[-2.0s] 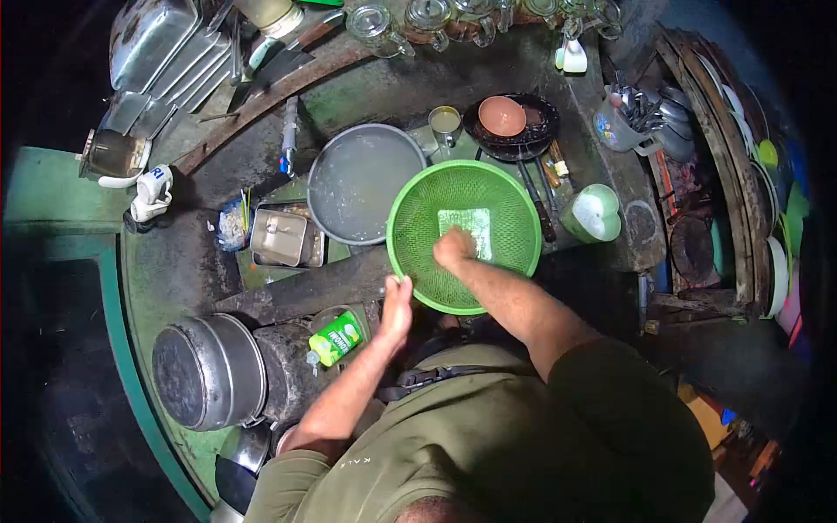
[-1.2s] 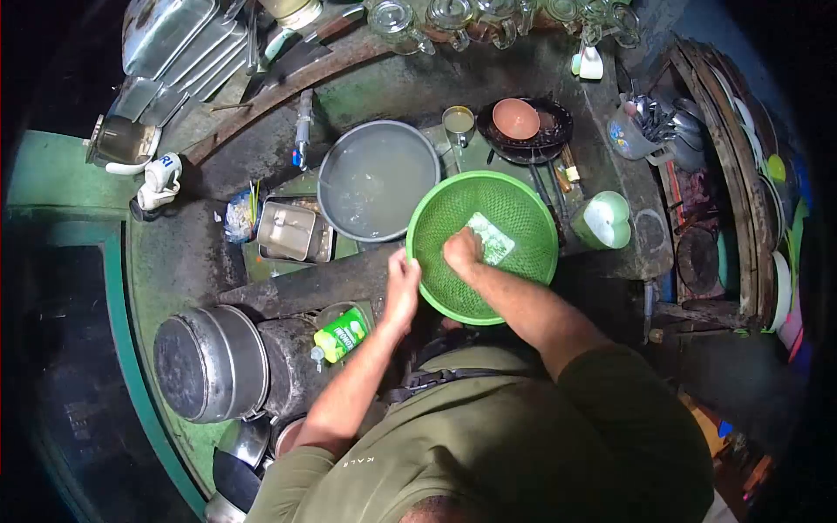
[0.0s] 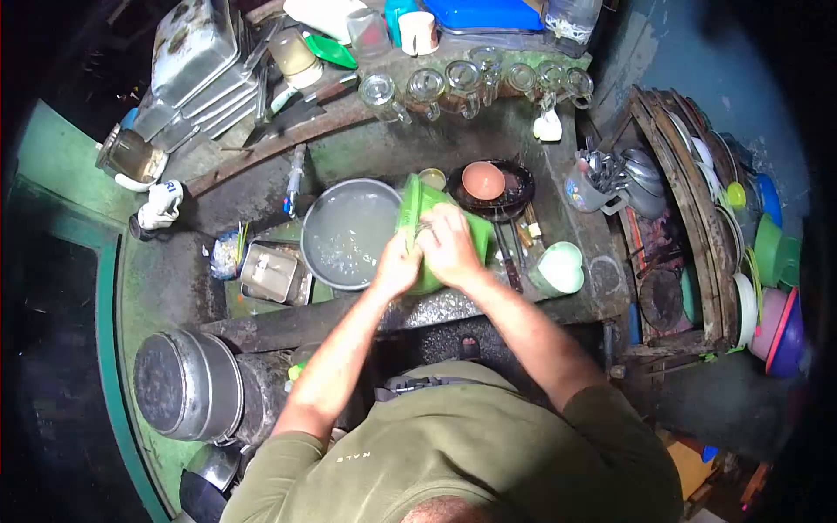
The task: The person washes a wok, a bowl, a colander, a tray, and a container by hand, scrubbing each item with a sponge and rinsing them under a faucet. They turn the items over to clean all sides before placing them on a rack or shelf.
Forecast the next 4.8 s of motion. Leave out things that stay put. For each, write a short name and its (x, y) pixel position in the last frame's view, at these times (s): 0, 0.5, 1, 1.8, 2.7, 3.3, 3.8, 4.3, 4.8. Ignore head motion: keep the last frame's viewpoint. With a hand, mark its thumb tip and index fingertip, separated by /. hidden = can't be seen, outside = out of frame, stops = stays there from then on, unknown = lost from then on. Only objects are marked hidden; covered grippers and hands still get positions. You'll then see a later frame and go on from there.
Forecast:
green plastic colander: (442, 230) (403, 242) (387, 244) (438, 243) (480, 166) (494, 164) stops
dark scrubbing sponge: (425, 228) (391, 220) hidden hidden (509, 229) (504, 214) (518, 260) (547, 260) (454, 209)
left hand: (420, 242)/(419, 232) (377, 253)/(376, 240) (334, 258)/(337, 246) (420, 269)/(406, 247) (384, 243)/(384, 234) (282, 272)/(280, 275) (294, 283)/(291, 282) (358, 252)/(357, 241) (448, 240)/(458, 237)
right hand: (424, 232)/(429, 219) (387, 220)/(388, 208) (438, 219)/(421, 222) (484, 221)/(480, 224) (508, 209)/(500, 207) (510, 201)/(497, 202) (521, 233)/(510, 244) (569, 232)/(549, 244) (447, 207)/(452, 199)

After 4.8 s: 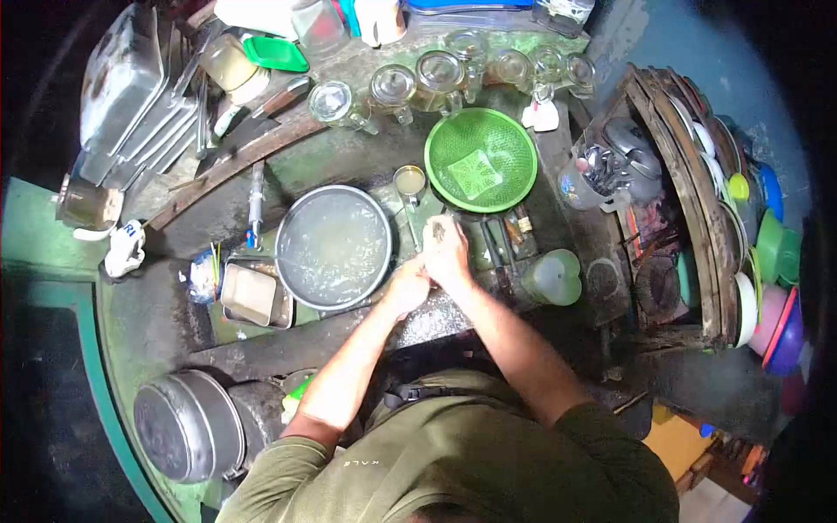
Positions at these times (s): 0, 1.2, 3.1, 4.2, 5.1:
dark scrubbing sponge: (437, 231) (469, 246) (620, 396) hidden hidden
metal spoon: hidden (442, 284) (293, 265) hidden hidden
left hand: (431, 266)/(443, 260) (431, 293)/(439, 291) (284, 242)/(290, 234) (395, 225)/(397, 219) (563, 241)/(565, 221)
right hand: (428, 230)/(433, 220) (456, 204)/(450, 222) (623, 374)/(621, 377) (583, 405)/(582, 405) (583, 356)/(581, 357)

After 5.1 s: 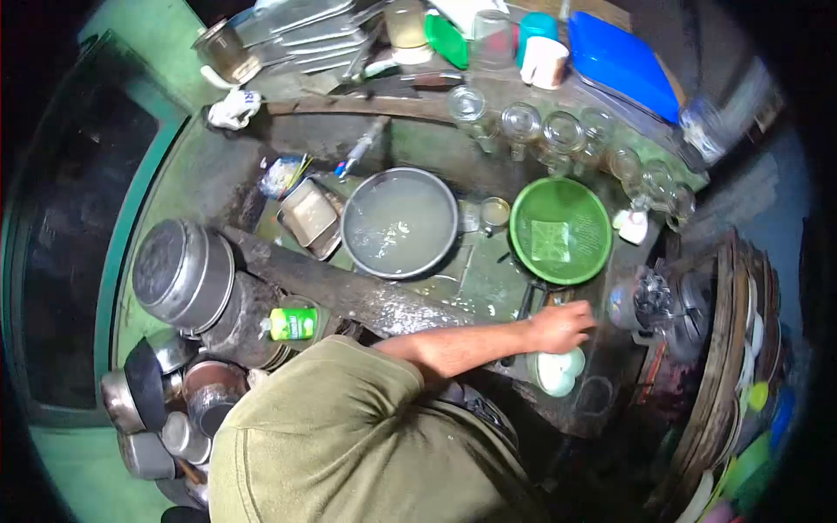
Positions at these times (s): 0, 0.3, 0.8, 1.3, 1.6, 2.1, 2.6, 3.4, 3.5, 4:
dark scrubbing sponge: hidden hidden hidden hidden (511, 451) (503, 461) (510, 407) (515, 299) (515, 278) hidden
deep rectangular steel pan: (307, 212) (307, 212) (308, 208) (281, 180) (263, 166) (333, 226) (391, 224) (436, 235) (437, 237) (455, 259)
left hand: (582, 334)/(594, 319) (351, 243)/(350, 235) (323, 239)/(323, 239) (279, 208)/(278, 205) (247, 178)/(253, 177) (296, 243)/(303, 243) (397, 263)/(397, 258) (390, 234)/(403, 211) (397, 237)/(406, 204) (409, 284)/(415, 259)
right hand: (534, 452)/(533, 452) (541, 406)/(540, 407) (524, 389)/(527, 393) (516, 398)/(520, 401) (510, 435)/(516, 434) (498, 446)/(500, 453) (423, 266)/(440, 276) (480, 256)/(494, 264) (502, 272)/(519, 283) (545, 365)/(556, 356)

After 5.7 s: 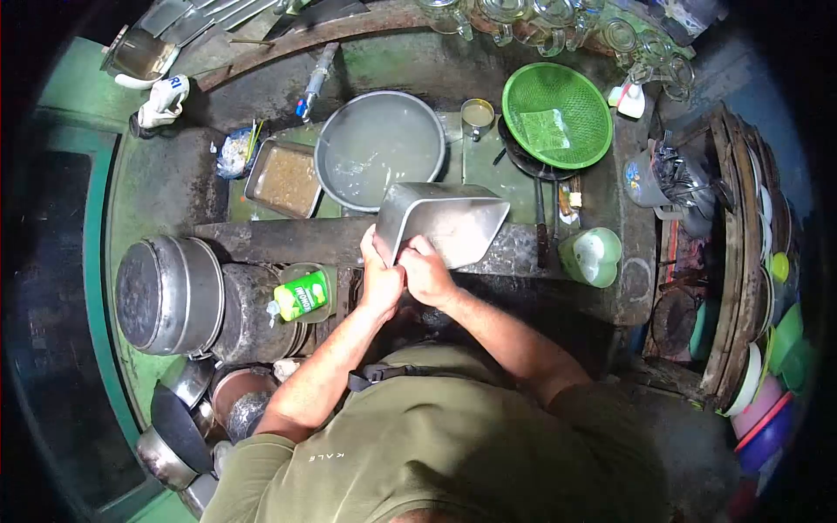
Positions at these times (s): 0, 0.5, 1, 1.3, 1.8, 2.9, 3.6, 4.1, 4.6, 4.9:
dark scrubbing sponge: hidden (455, 241) (425, 270) (441, 242) (454, 233) (462, 240) hidden hidden (414, 242) (445, 211)
deep rectangular steel pan: (442, 224) (443, 199) (436, 197) (450, 201) (441, 224) (436, 225) (438, 220) (422, 225) (426, 219) (430, 226)
left hand: (400, 268)/(377, 225) (407, 229)/(381, 195) (411, 232)/(377, 186) (420, 223)/(395, 168) (391, 245)/(388, 208) (378, 228)/(392, 176) (398, 230)/(382, 192) (397, 232)/(388, 195) (385, 227)/(374, 196) (385, 226)/(377, 196)
right hand: (404, 261)/(403, 263) (465, 258)/(452, 243) (425, 272)/(417, 254) (449, 259)/(444, 251) (457, 248)/(452, 235) (465, 264)/(454, 241) (413, 225)/(417, 209) (381, 230)/(387, 224) (407, 254)/(418, 252) (439, 217)/(450, 212)

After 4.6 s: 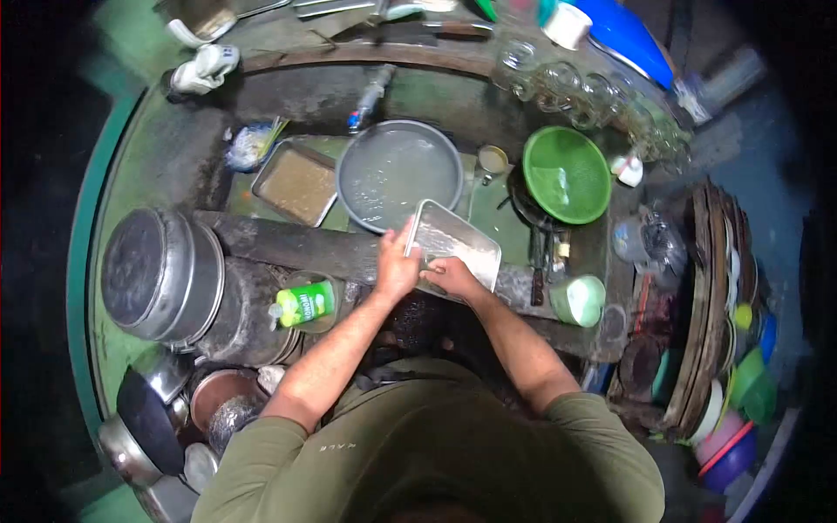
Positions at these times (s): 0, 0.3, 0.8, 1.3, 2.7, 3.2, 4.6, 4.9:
dark scrubbing sponge: (433, 268) (460, 244) (438, 276) (546, 220) (486, 243) (509, 220) hidden (554, 283)
deep rectangular steel pan: (454, 248) (458, 255) (460, 258) (506, 267) (447, 252) (442, 247) (509, 243) (522, 219)
left hand: (415, 250)/(410, 219) (419, 248)/(415, 220) (414, 249)/(407, 225) (465, 224)/(450, 241) (411, 193)/(413, 227) (368, 194)/(380, 229) (502, 257)/(498, 251) (535, 273)/(529, 254)
right hand: (425, 278)/(434, 277) (454, 249)/(463, 246) (440, 291)/(435, 286) (531, 235)/(531, 224) (475, 240)/(478, 221) (501, 215)/(506, 205) (526, 217)/(515, 212) (568, 266)/(562, 259)

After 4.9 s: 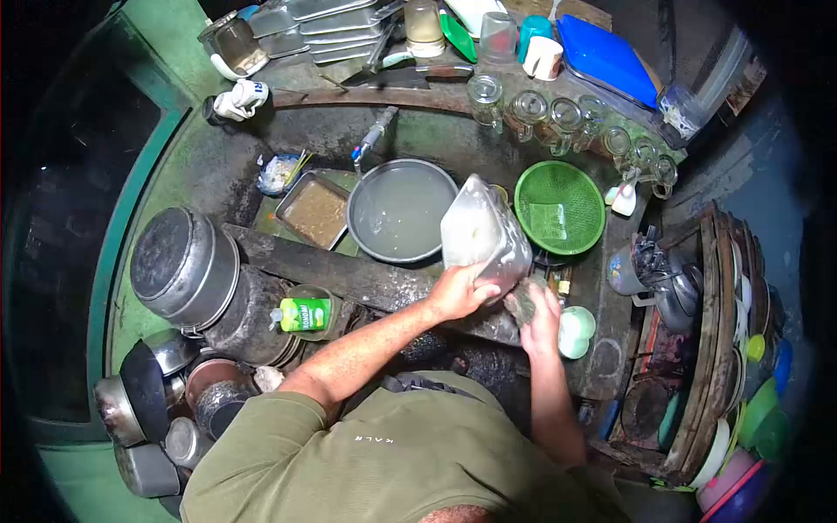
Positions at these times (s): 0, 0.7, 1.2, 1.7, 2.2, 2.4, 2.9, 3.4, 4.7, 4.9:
deep rectangular steel pan: (485, 238) (402, 200) (411, 213) (361, 189) (390, 203) (411, 211) (407, 227) (389, 202) (391, 196) (415, 171)
left hand: (497, 289)/(494, 271) (403, 227)/(402, 209) (388, 214)/(384, 191) (364, 224)/(361, 215) (374, 208)/(361, 186) (391, 192)/(385, 171) (402, 234)/(393, 226) (396, 214)/(395, 211) (366, 189)/(374, 171) (369, 181)/(379, 199)
right hand: (535, 285)/(530, 279) (418, 202)/(429, 196) (430, 234)/(433, 234) (337, 208)/(341, 196) (416, 214)/(420, 204) (404, 227)/(406, 218) (408, 214)/(412, 212) (340, 187)/(362, 171) (433, 174)/(428, 167) (452, 177)/(450, 144)

